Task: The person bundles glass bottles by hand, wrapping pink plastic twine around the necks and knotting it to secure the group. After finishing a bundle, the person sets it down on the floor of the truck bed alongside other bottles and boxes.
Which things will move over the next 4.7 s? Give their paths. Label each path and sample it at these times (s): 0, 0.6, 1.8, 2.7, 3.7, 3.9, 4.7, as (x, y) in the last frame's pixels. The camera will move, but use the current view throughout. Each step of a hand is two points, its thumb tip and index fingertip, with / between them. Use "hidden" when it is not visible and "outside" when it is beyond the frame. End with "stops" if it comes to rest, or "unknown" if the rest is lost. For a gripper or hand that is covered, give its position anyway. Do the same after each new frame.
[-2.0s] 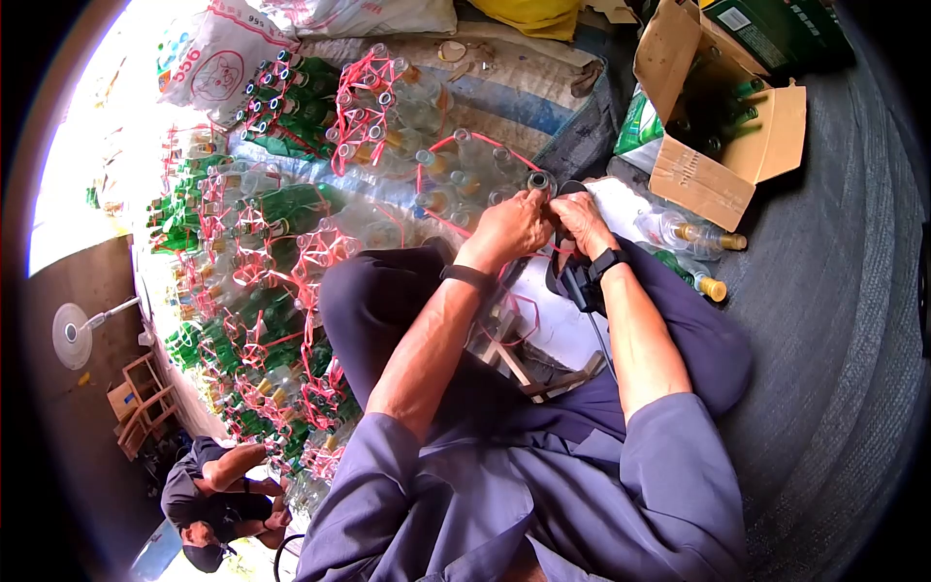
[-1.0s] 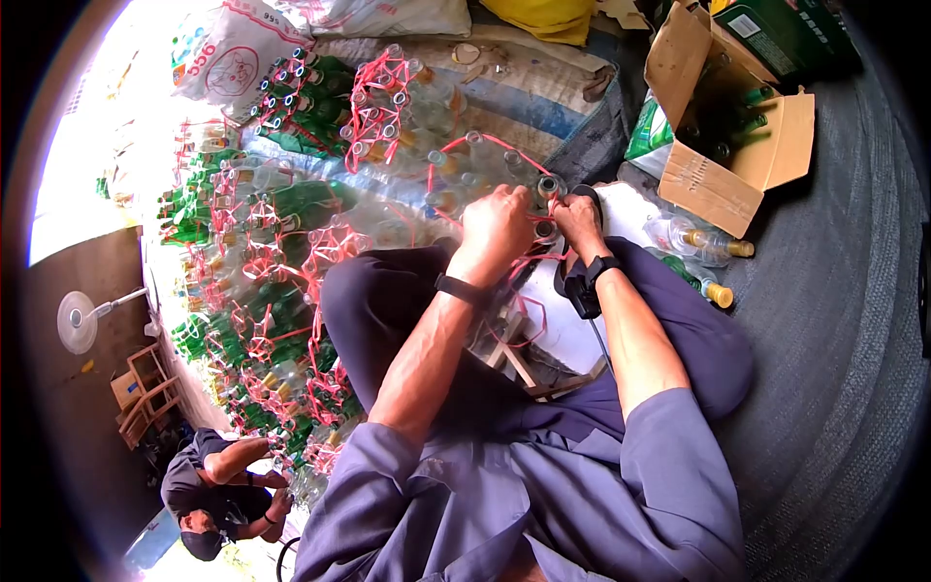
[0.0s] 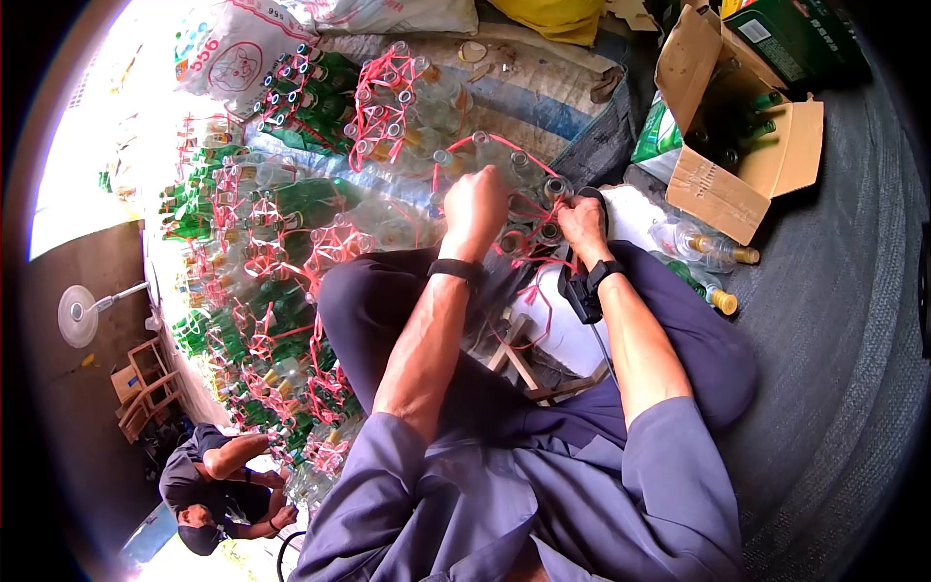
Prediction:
bundle of clear glass bottles: (503, 186) (505, 192) (494, 189) (490, 195) stops
left hand: (497, 184)/(492, 185) (500, 199)/(497, 190) (535, 235)/(544, 201) (530, 244)/(542, 203) (496, 231)/(517, 238) (499, 231)/(514, 237) (504, 235)/(511, 238)
right hand: (557, 195)/(561, 203) (580, 204)/(592, 215) (568, 208)/(576, 226) (561, 210)/(566, 227) stops

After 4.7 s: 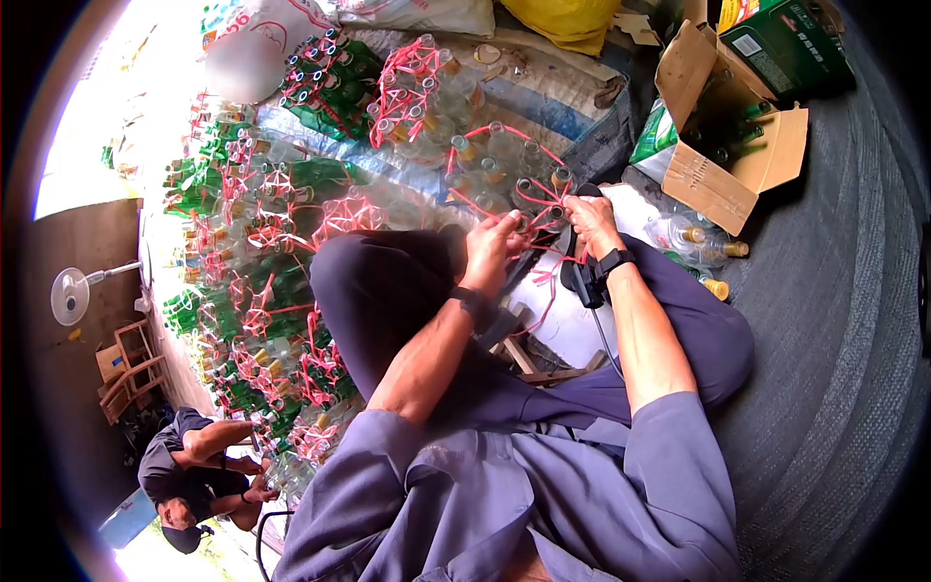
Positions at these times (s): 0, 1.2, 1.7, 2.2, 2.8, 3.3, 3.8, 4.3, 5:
left hand: (514, 211)/(519, 216) (512, 209)/(520, 212) (511, 211)/(519, 213) (520, 237)/(510, 227) (539, 230)/(534, 220) (533, 222)/(533, 217) (532, 226)/(531, 219) (525, 222)/(533, 178) (515, 220)/(532, 178)

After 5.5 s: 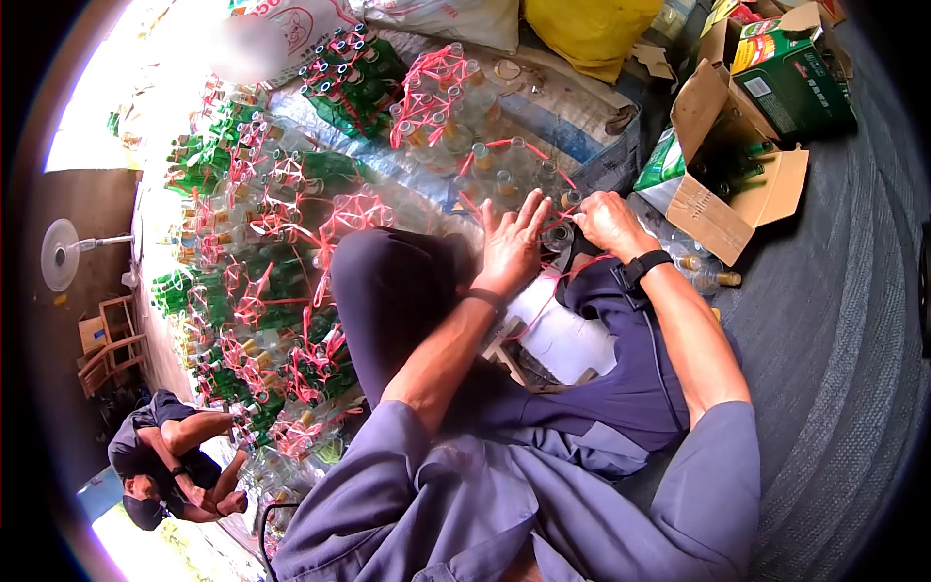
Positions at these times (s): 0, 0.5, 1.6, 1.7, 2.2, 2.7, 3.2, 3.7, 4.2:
pink plastic twine: (567, 215) (570, 219) (574, 217) (575, 217) (569, 209) (562, 208) (565, 212) (565, 209) (564, 185)
left hand: (530, 236)/(546, 196) (562, 246)/(552, 197) (568, 232)/(558, 192) (563, 237)/(554, 190) (532, 233)/(516, 195) (519, 228)/(483, 194) (505, 223)/(476, 209) (490, 211)/(457, 181) (555, 201)/(557, 196)
right hand: (577, 212)/(587, 211) (584, 219)/(595, 222) (591, 218)/(602, 220) (593, 217)/(603, 219) (596, 193)/(602, 194) (579, 167)/(583, 170) (577, 176)/(581, 179) (574, 177)/(580, 180) (569, 174)/(581, 174)

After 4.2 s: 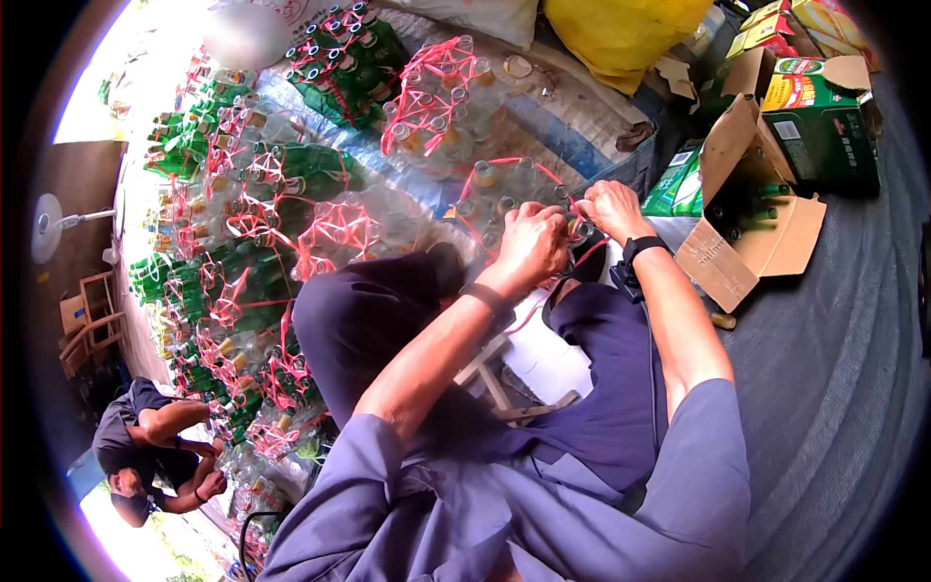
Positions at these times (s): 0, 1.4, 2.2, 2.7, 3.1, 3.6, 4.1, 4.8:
pink plastic twine: (572, 215) (574, 224) (570, 222) (572, 223) (570, 223) (584, 211) (581, 202) (554, 202)
left hand: (562, 237)/(563, 231) (557, 235)/(551, 231) (529, 231)/(530, 223) (542, 255)/(538, 221) (538, 264)/(556, 221) (559, 250)/(581, 210) (556, 255)/(574, 210) (555, 253)/(566, 217)
right hand: (578, 202)/(589, 202) (582, 199)/(597, 204) (581, 187)/(594, 191) (586, 204)/(599, 206) (584, 209)/(595, 214) (591, 190)/(593, 204) (589, 175)/(597, 184) (550, 185)/(560, 187)

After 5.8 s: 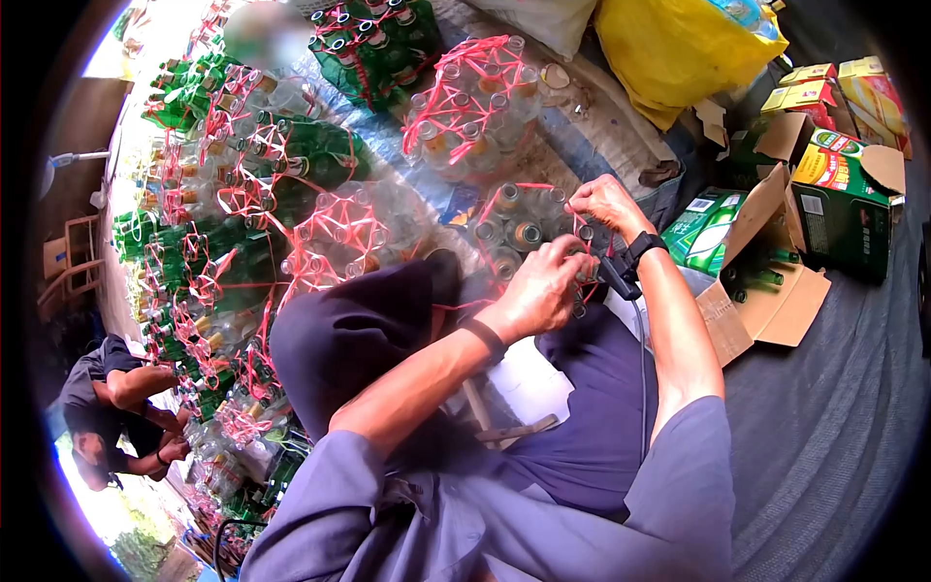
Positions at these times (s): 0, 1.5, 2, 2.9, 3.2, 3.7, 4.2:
bundle of clear glass bottles: (531, 237) (542, 246) (555, 253) (549, 251) stops
pink plastic twine: (575, 223) (575, 231) (580, 245) (575, 251) stops
left hand: (570, 289)/(586, 256) (573, 251)/(568, 248) (575, 265)/(571, 268) (569, 288)/(567, 290) (559, 293)/(563, 283) (557, 291)/(562, 281) (565, 305)/(565, 291)
right hand: (573, 204)/(574, 203) (577, 210)/(594, 220) (595, 221)/(602, 228) (583, 209)/(580, 214) (581, 208)/(577, 212) (573, 235)/(577, 223) (589, 222)/(603, 217)

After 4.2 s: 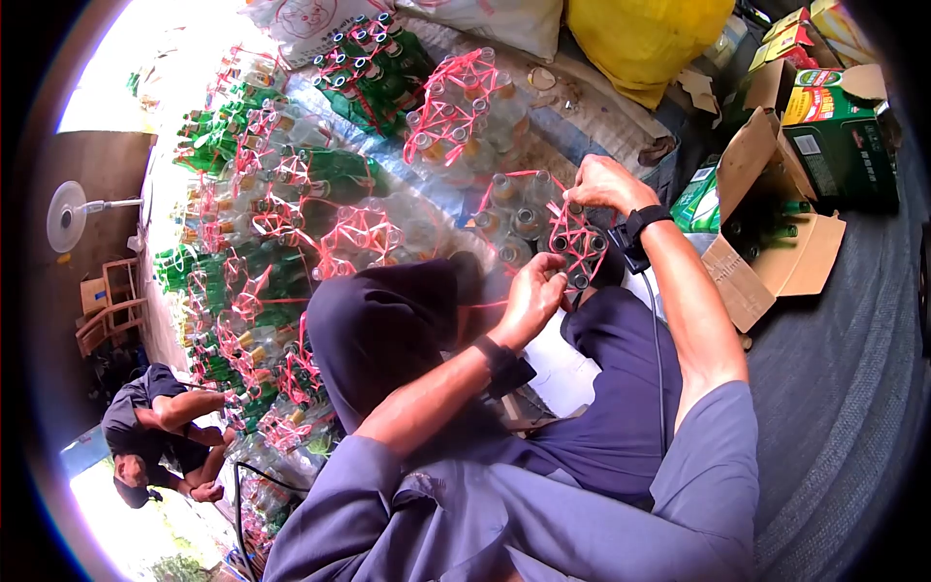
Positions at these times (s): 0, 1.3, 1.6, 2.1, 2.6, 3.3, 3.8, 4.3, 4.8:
bundle of clear glass bottles: (537, 227) (532, 233) (529, 234) (533, 231) (531, 230) (521, 224) (521, 228) (519, 236) (519, 228)
pink plastic twine: (564, 228) (562, 224) (563, 223) (565, 226) (564, 225) (540, 247) (533, 252) stops
left hand: (563, 274)/(564, 263) (538, 272)/(516, 257) (540, 275)/(495, 245) (557, 276)/(499, 252) (544, 278)/(500, 244) (457, 215)/(446, 201) (463, 238)/(464, 232) (474, 262)/(456, 241) (487, 259)/(475, 246)
right hand: (574, 195)/(590, 190) (575, 194)/(584, 193) (575, 193)/(586, 193) (572, 192)/(587, 197) (575, 195)/(586, 195) (564, 252)/(576, 257) (566, 265)/(572, 268) stops

